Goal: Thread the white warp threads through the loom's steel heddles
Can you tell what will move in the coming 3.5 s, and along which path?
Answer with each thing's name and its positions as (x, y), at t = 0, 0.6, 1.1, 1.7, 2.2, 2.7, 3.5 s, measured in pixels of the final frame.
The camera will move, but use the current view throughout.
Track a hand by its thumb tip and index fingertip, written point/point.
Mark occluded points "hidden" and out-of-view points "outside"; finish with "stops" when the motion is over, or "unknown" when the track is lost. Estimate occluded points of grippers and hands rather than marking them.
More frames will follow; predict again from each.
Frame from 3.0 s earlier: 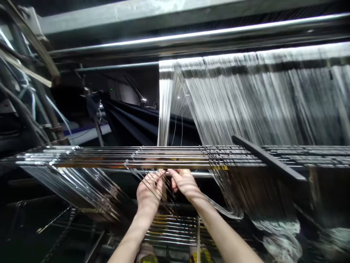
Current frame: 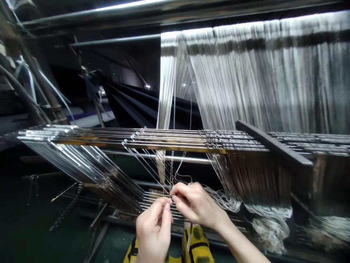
flat wooden stick: (190, 234) (190, 234) (199, 223) (149, 209) (174, 212) (193, 219) (193, 219)
white warp thread strands: (175, 155) (176, 156) (189, 159) (201, 161) (214, 165) (166, 124) (180, 123)
small bunch of steel heddles: (155, 169) (157, 168) (165, 167) (165, 167) hidden hidden hidden
small bunch of steel heddles: hidden hidden hidden hidden (134, 162) (148, 165) (156, 170)
left hand: (169, 204)/(172, 203) (167, 208)/(173, 214) (204, 234)/(199, 251) (149, 223)/(152, 234) (168, 220)/(173, 237) (161, 158)/(165, 156) (160, 159)/(163, 156)

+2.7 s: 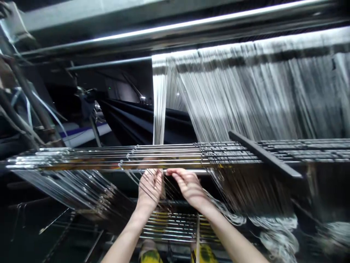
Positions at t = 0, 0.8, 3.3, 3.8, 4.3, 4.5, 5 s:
white warp thread strands: (163, 137) (176, 136) (179, 138) (172, 158) (172, 160) (172, 155) (174, 158)
small bunch of steel heddles: (147, 183) (156, 187) (147, 184) stops
left hand: (160, 173)/(164, 171) (159, 174)/(162, 171) (183, 188)/(185, 190) (172, 203)/(170, 203) (176, 204)/(171, 201) (175, 206)/(171, 202) (173, 204)/(169, 202)
right hand: (174, 172)/(169, 172) (181, 170)/(179, 178) unknown

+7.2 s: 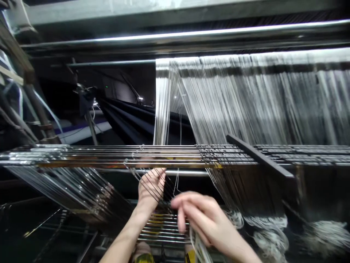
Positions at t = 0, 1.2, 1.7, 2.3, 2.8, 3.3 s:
white warp thread strands: hidden (179, 141) (182, 143) (177, 166) (176, 167) (179, 167)
left hand: (166, 176)/(168, 170) (167, 178)/(167, 170) (180, 191)/(178, 193) (178, 225)/(170, 219) (171, 221)/(171, 225) unknown

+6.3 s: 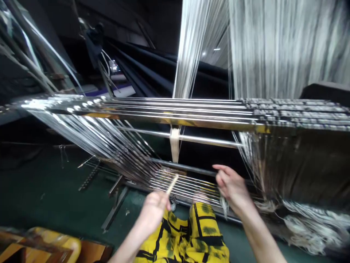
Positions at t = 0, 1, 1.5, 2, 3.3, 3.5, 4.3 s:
flat wooden stick: (170, 188) (226, 216) stops
white warp thread strands: (238, 146) (243, 148) (188, 99) (202, 98) (190, 123) (192, 123) (195, 121)
small bunch of steel heddles: (131, 145) (144, 143) (166, 147) (166, 147) (164, 146) stops
left hand: (168, 192)/(167, 209) (167, 179)/(165, 168) (178, 148)/(181, 138) (181, 144)/(180, 134) unknown
right hand: (216, 170)/(212, 167) (198, 160)/(191, 160) (191, 136)/(190, 146) (196, 134)/(193, 151) (200, 156)/(194, 156) (195, 155)/(192, 156) (194, 157)/(191, 160)

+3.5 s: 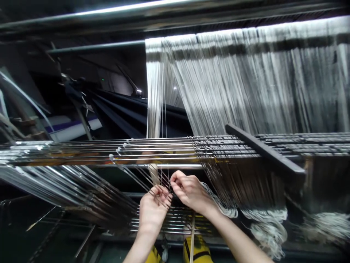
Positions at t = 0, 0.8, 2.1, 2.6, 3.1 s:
left hand: (171, 194)/(166, 191) (165, 188)/(164, 187) (166, 198)/(169, 200) (163, 198)/(167, 207) (155, 164)/(158, 168)
right hand: (173, 182)/(170, 183) (172, 185)/(170, 188) (174, 192)/(168, 193) (183, 185)/(173, 184) (171, 178)/(165, 180)

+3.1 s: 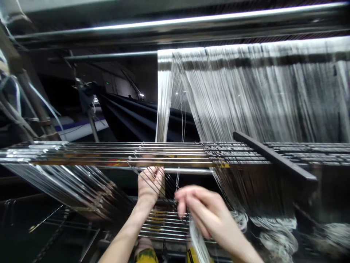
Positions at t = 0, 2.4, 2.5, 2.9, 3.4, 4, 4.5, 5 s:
white warp thread strands: (180, 157) (183, 153) (181, 157) (180, 165) stops
small bunch of steel heddles: (156, 183) (150, 178) (151, 180) (149, 181) (151, 180) (155, 181) (152, 179) (152, 178)
left hand: (164, 169)/(166, 172) (183, 199)/(181, 201) (181, 205)/(180, 207) (169, 205)/(172, 210) (175, 206)/(175, 215) (175, 216)/(176, 213) (168, 215)/(172, 216) (171, 219)/(174, 221)

